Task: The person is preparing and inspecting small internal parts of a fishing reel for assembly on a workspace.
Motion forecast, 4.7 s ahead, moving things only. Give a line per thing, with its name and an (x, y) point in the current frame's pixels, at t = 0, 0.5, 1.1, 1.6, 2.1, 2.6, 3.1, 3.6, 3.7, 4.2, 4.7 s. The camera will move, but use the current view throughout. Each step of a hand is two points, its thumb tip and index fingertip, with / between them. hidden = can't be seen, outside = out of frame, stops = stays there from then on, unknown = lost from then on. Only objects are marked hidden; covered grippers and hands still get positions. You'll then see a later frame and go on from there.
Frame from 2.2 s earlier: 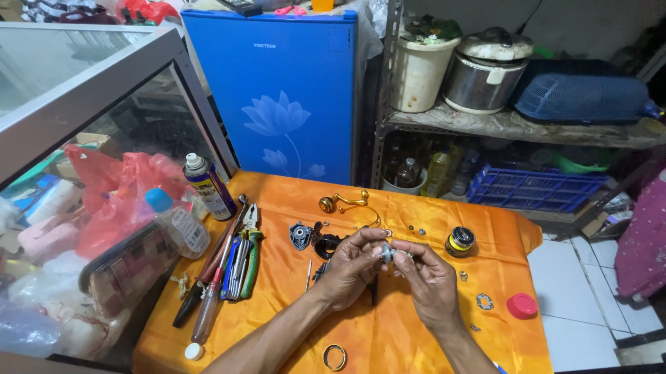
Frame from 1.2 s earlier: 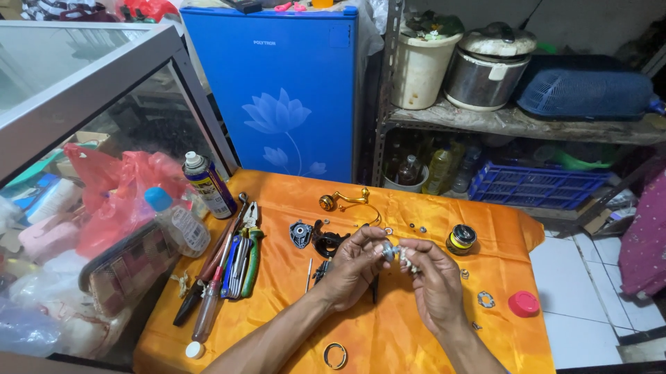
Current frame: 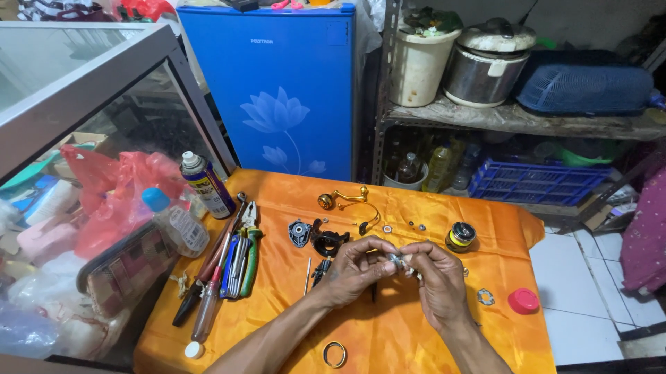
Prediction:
small silver reel gear with shaft: (395, 261) (394, 248) (396, 253) (394, 248) (391, 243) (388, 245) (389, 240) (391, 246) (390, 247) (386, 240) (392, 245)
crumpled stained white tissue: (411, 269) (413, 259) (416, 257) (418, 254) (427, 255) (418, 259) (403, 248) (410, 246) (411, 245) (417, 243) (409, 269)
left hand: (393, 269)/(395, 254) (389, 254)/(393, 240) (394, 262)/(398, 245) (390, 255)/(394, 242) (385, 248)/(391, 235) (381, 241)/(391, 232) (381, 240)/(390, 230) (382, 249)/(390, 234) (383, 251)/(390, 235) (379, 246)/(385, 228) (387, 252)/(382, 218)
right hand: (407, 256)/(403, 252) (412, 247)/(404, 240) (401, 253)/(399, 244) (419, 246)/(414, 235) (431, 248)/(417, 242) (402, 251)/(395, 242) (404, 254)/(398, 233) (400, 255)/(399, 241) (402, 256)/(398, 244) (421, 242)/(417, 228) (401, 250)/(399, 241)

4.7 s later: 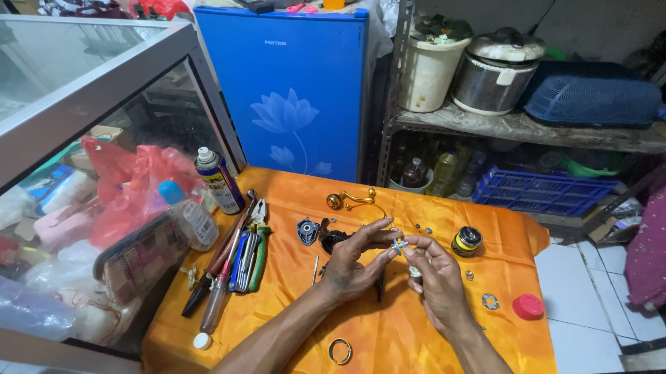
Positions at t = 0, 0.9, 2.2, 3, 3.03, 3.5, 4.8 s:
crumpled stained white tissue: (414, 270) (416, 261) (417, 266) (423, 277) (423, 277) (423, 275) (425, 260)
left hand: (393, 252)/(390, 219) (392, 252)/(377, 214) (388, 256)/(398, 232) (397, 260)/(375, 212) (398, 260)/(376, 212) (401, 261)/(400, 246) (398, 255)/(393, 246)
right hand: (407, 251)/(405, 243) (417, 241)/(406, 235) (396, 258)/(396, 251) (410, 256)/(410, 247) stops

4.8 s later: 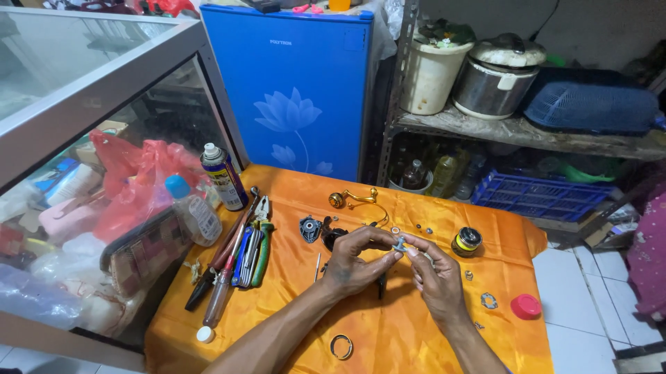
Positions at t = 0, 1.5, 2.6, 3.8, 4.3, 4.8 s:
crumpled stained white tissue: (427, 259) (421, 265) (429, 274) (442, 271) (439, 282) (432, 284)
left hand: (400, 253)/(396, 243) (396, 253)/(399, 237) (389, 249)/(396, 236) (398, 263)/(408, 238) stops
right hand: (409, 251)/(400, 237) (406, 256)/(396, 256) (397, 264)/(413, 272) (410, 260)/(438, 274) (410, 268)/(431, 285) (406, 269)/(425, 287)

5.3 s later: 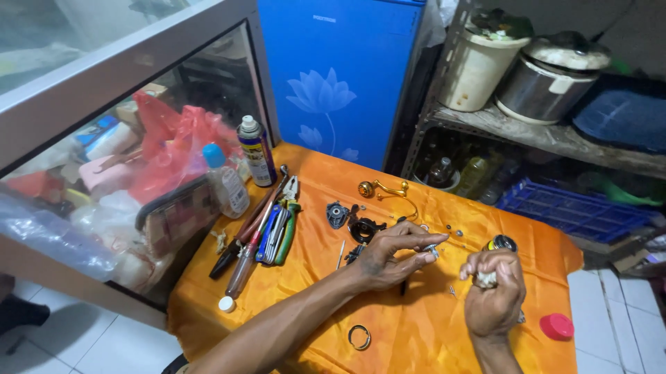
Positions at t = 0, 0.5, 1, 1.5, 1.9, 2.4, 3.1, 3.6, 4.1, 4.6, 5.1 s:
small silver reel gear with shaft: (433, 250) (431, 246) (434, 250) (440, 256) (444, 259) (441, 258) (440, 259) (437, 254) (438, 256) (440, 266) (443, 258)
crumpled stained white tissue: (486, 278) (460, 264) hidden hidden hidden (448, 281) (449, 281) (448, 282) (445, 280) (452, 281) (464, 272)
left hand: (433, 258)/(444, 237) (433, 252)/(439, 230) (437, 261)/(441, 236) (432, 262)/(446, 249) (433, 264)/(448, 251) (433, 261)/(446, 251) (435, 268)/(447, 253) (434, 262)/(446, 244) (434, 264)/(442, 250) (434, 268)/(446, 260) (436, 265)/(447, 252)
right hand: (500, 267)/(483, 270) (470, 243)/(470, 225) (449, 258)/(439, 251) (441, 259)/(443, 284) (445, 262)/(441, 277) (441, 262)/(435, 266) (441, 263)/(437, 268) (439, 262)/(436, 263) (442, 263)/(430, 274) (445, 262)/(440, 265) (443, 264)/(431, 264)

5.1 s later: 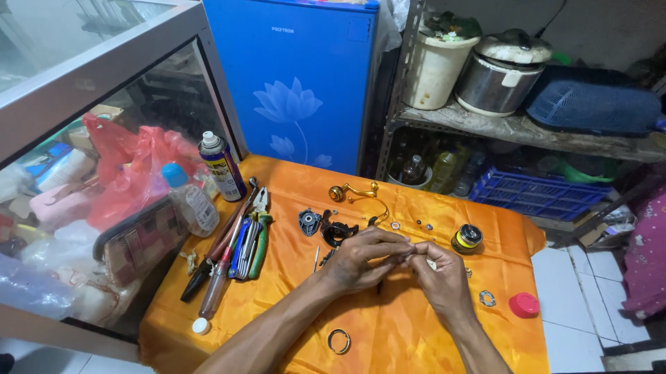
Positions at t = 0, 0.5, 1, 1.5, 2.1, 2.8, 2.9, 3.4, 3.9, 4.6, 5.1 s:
crumpled stained white tissue: (432, 264) (427, 272) (431, 268) (435, 264) (422, 273) (425, 270) (425, 270) (423, 272) (430, 266) (423, 269) (416, 265)
left hand: (404, 260)/(411, 247) (406, 264)/(415, 254) (403, 255)/(406, 245) (403, 260)/(408, 251) (400, 258)/(407, 250) (405, 261)/(409, 249) (401, 257)/(406, 244) (398, 255)/(405, 245) (401, 256)/(402, 250) (403, 261)/(405, 249) (400, 253)/(402, 227)
right hand: (412, 258)/(401, 260) (417, 257)/(421, 258) (413, 255)/(416, 258) (415, 257)/(415, 267) (411, 254)/(412, 255) (416, 255)/(419, 257) (417, 250)/(415, 251) (413, 251)/(412, 251) (411, 257)/(408, 252) (417, 250)/(414, 250) (415, 252)/(406, 236)

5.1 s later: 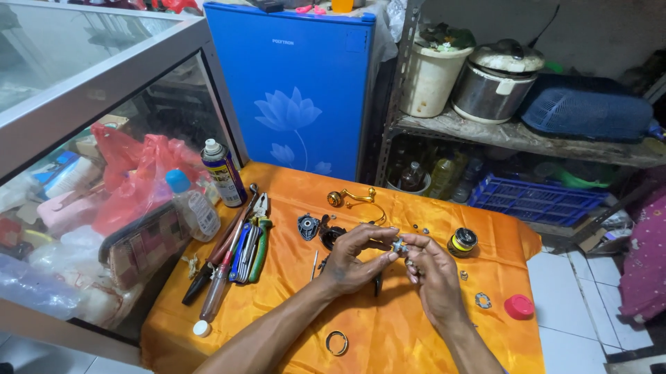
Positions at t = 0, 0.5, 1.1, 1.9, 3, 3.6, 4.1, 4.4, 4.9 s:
crumpled stained white tissue: (412, 267) (423, 261) (423, 261) (427, 257) (422, 258) (425, 267) (421, 256) (421, 258) (428, 259)
right hand: (411, 255)/(402, 239) (404, 253)/(402, 241) (405, 252)/(400, 241) (434, 250)/(415, 232) (407, 252)/(402, 248) (425, 246)/(415, 234) (407, 254)/(400, 242) (403, 250)/(399, 238) (413, 251)/(405, 248)

